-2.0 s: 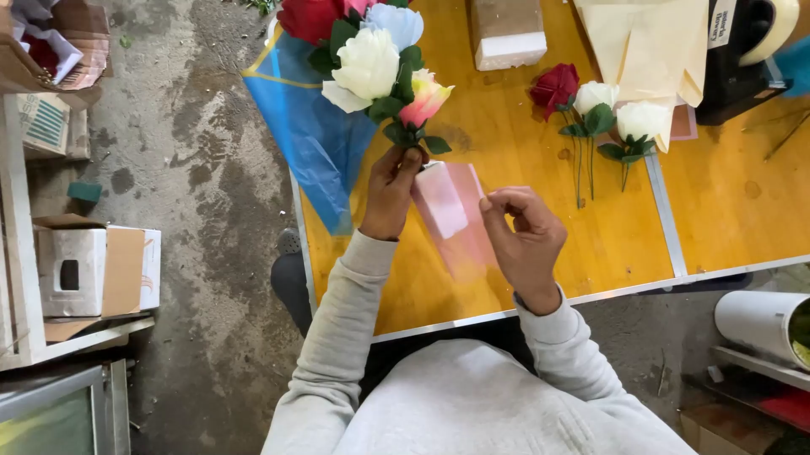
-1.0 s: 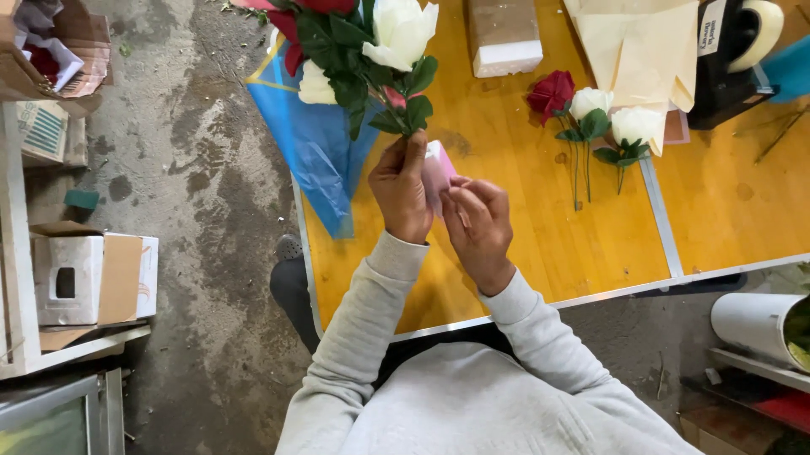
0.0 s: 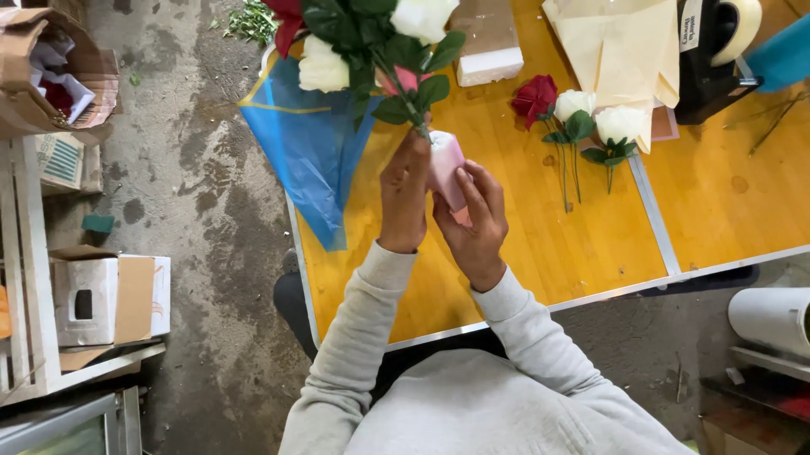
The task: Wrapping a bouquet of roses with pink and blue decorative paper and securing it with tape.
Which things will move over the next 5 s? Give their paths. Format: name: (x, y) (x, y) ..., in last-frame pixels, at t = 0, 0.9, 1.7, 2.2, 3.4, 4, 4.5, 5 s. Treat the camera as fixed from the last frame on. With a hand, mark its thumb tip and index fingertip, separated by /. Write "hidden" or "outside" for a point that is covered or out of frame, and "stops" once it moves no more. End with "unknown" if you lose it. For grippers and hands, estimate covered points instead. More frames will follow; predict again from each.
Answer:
bouquet of artificial roses on foam base: (382, 53) (438, 62) (455, 71) (467, 77) (485, 60) (500, 57) (491, 55) (457, 53)
pink wrapping paper: (449, 179) (434, 224) (439, 231) (441, 234) (463, 238) (478, 240) (474, 238) (461, 233)
strip of clear tape: hidden hidden hidden hidden hidden (735, 57) (745, 80) (682, 129)
left hand: (422, 139)/(423, 112) (450, 186)/(445, 165) (455, 189)/(455, 181) (461, 190)/(463, 179) (473, 202)/(475, 179) (485, 206)/(486, 184) (483, 205)/(480, 183) (470, 197)/(461, 176)
right hand: (435, 194)/(461, 169) (448, 172)/(440, 147) (459, 184)/(450, 173) (463, 184)/(463, 181) (785, 49)/(778, 91) (730, 53)/(736, 67) (750, 82)/(743, 99) (701, 128)/(698, 130)

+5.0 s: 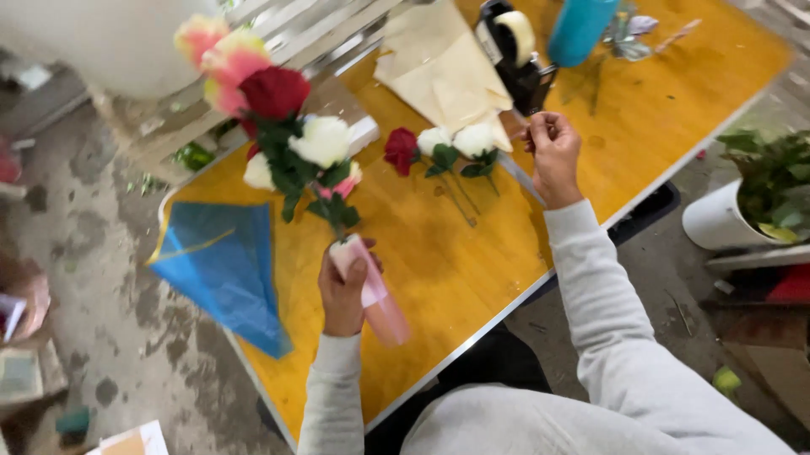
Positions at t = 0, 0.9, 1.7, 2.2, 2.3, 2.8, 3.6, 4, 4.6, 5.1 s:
bouquet of artificial roses on foam base: (296, 152) (311, 153) (297, 156) (271, 161) (272, 162) (274, 164) (265, 161) (276, 161) (275, 161) (267, 164)
pink wrapping paper: (373, 291) (363, 290) (360, 286) (353, 291) (354, 294) (353, 296) (339, 285) (342, 287) (348, 290) (340, 291)
strip of clear tape: (523, 123) (342, 250) hidden hidden hidden hidden hidden hidden hidden hidden
left hand: (364, 258)/(353, 242) (363, 254)/(350, 237) (359, 253)/(340, 236) (340, 263)/(330, 243) (338, 263)/(333, 241) (335, 262)/(338, 241) (335, 250)/(326, 249) (341, 253)/(331, 240) (344, 254)/(340, 252) (334, 251)/(326, 240)
right hand: (535, 117)/(535, 119) (346, 249)/(312, 186) (341, 245)/(308, 181) (335, 248)/(342, 166) (342, 247)/(345, 168) (340, 237)/(348, 168) (295, 249)/(307, 155) (297, 254)/(304, 164) (304, 238)/(264, 212) (288, 238)/(277, 197)

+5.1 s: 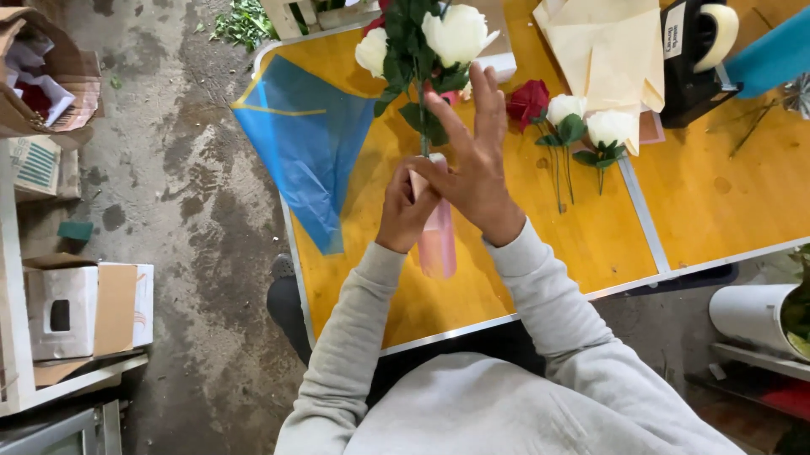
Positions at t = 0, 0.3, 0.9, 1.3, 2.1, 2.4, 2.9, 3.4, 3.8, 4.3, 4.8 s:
bouquet of artificial roses on foam base: (421, 58) (374, 58) (352, 77) (354, 74) (410, 79) (404, 75) (375, 64) outside outside outside outside
pink wrapping paper: (435, 222) (424, 203) (419, 208) (416, 205) (428, 225) (439, 220) (448, 207) (447, 162) (444, 162) (448, 171) (468, 166)
left hand: (442, 180)/(438, 166) (423, 171)/(408, 153) (436, 174)/(401, 148) (431, 167)/(402, 147) (420, 169)/(435, 170) (435, 188)/(430, 159) (445, 176)/(434, 140) (448, 150)/(437, 101) (444, 138)/(443, 99) (467, 136)/(448, 109) (473, 128)/(456, 108)
right hand: (409, 147)/(428, 98) (430, 221)/(454, 183) (438, 234)/(432, 227) (425, 210)/(428, 200) (434, 165)/(442, 157) (438, 168)/(451, 163) (471, 207)/(470, 179) (433, 169)/(473, 140) (431, 165)/(459, 127) (446, 159)/(448, 131) (753, 82)/(748, 78)

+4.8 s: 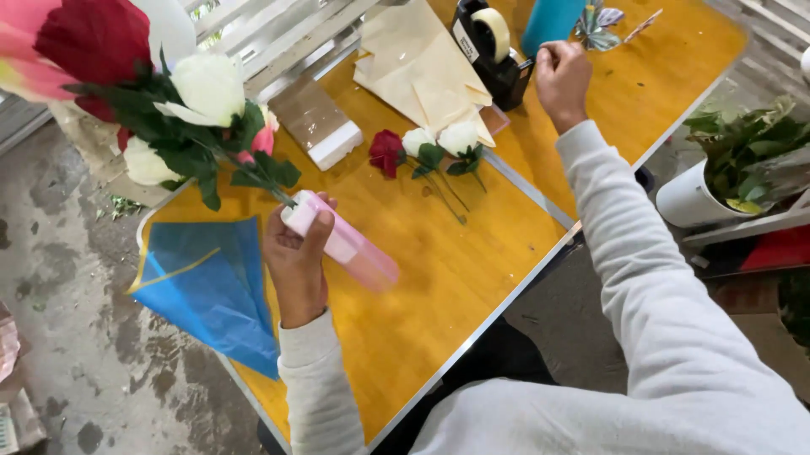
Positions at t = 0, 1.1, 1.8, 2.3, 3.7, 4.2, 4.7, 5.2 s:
bouquet of artificial roses on foam base: (196, 124) (221, 111) (225, 108) (215, 119) (233, 123) (236, 117) (204, 136) (188, 142)
pink wrapping paper: (342, 243) (359, 240) (361, 240) (355, 238) (334, 240) (342, 243) (331, 254) (321, 247)
strip of clear tape: hidden (522, 51) (524, 65) (466, 151) (351, 242) (355, 244) (354, 247) hidden
left hand: (325, 213)/(306, 202) (339, 209)/(323, 196) (343, 210)/(327, 198) (342, 203)/(320, 191) (331, 206)/(301, 199) (334, 210)/(306, 197) (309, 217)/(298, 197) (299, 212)/(285, 199)
right hand: (543, 50)/(539, 48) (533, 52)/(545, 65) (527, 72)/(529, 74) (466, 153)/(464, 157) (352, 244)/(366, 233) (353, 248)/(363, 222) (361, 230)/(360, 237) (353, 234)/(354, 234)

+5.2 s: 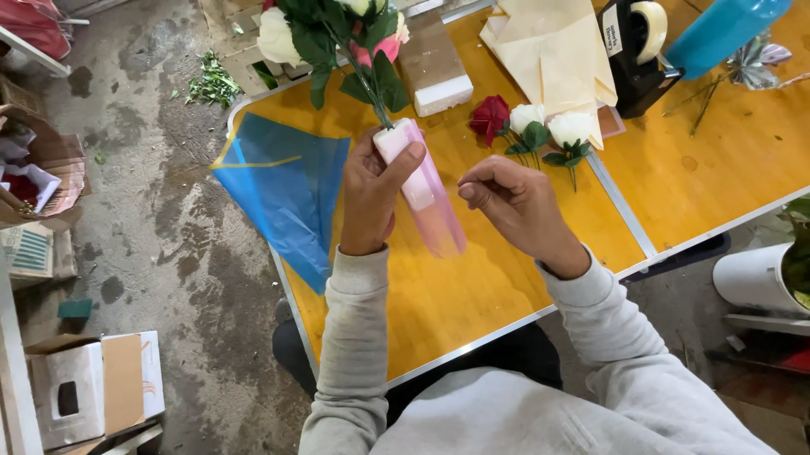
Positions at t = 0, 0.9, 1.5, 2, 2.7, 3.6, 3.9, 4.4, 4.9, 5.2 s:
bouquet of artificial roses on foam base: (344, 38) (336, 32) (387, 31) (357, 19) (372, 5) (315, 29) (335, 28) (278, 39) (215, 130) (206, 115)
pink wrapping paper: (423, 188) (422, 185) (423, 199) (421, 179) (418, 178) (407, 177) (415, 180) (395, 195) (362, 193) (368, 199)
left hand: (420, 146)/(404, 130) (418, 143)/(399, 129) (432, 153)/(426, 132) (431, 148)/(388, 124) (423, 161)/(402, 137) (401, 146)/(369, 121) (425, 158)/(399, 116) (384, 140)/(385, 143) (267, 143)/(321, 137) (269, 150)/(324, 134)
right hand: (461, 186)/(460, 186) (453, 168)/(457, 136) (439, 190)/(438, 142) (420, 204)/(439, 146) (429, 174)/(444, 107) (416, 178)/(419, 134) (433, 178)/(433, 142) (463, 168)/(435, 155) (429, 213)/(435, 173) (393, 234)/(427, 207)

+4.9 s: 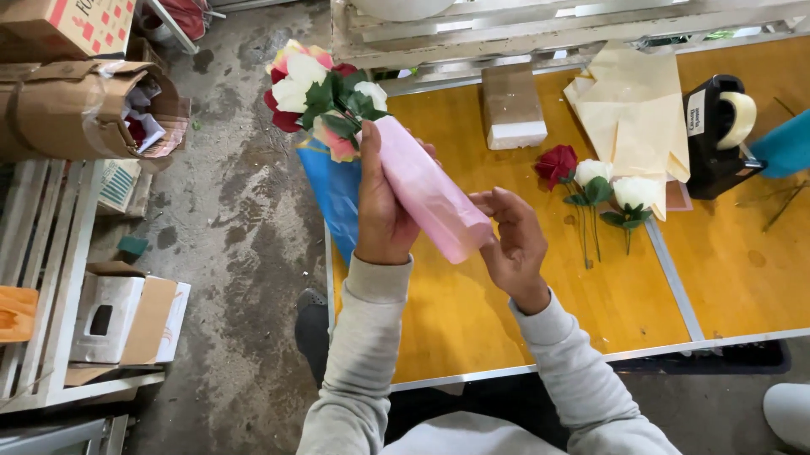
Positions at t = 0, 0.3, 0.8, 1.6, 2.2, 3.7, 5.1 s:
bouquet of artificial roses on foam base: (332, 104) (329, 90) (367, 60) (320, 58) (283, 81) (276, 98) (303, 73)
pink wrapping paper: (430, 190) (434, 196) (444, 210) (450, 190) (437, 187) (442, 184) (443, 180)
left hand: (368, 124)/(410, 133) (367, 130)/(414, 131) (411, 136)/(448, 137) (440, 152)/(436, 135) (403, 148)/(407, 122) (421, 163)/(410, 129) (433, 151)/(429, 138)
right hand: (483, 226)/(499, 190) (445, 235)/(484, 217) (454, 244)/(455, 223) (459, 257)/(466, 231) (502, 281)/(546, 276) (469, 227)/(476, 221) (469, 211)/(496, 197)

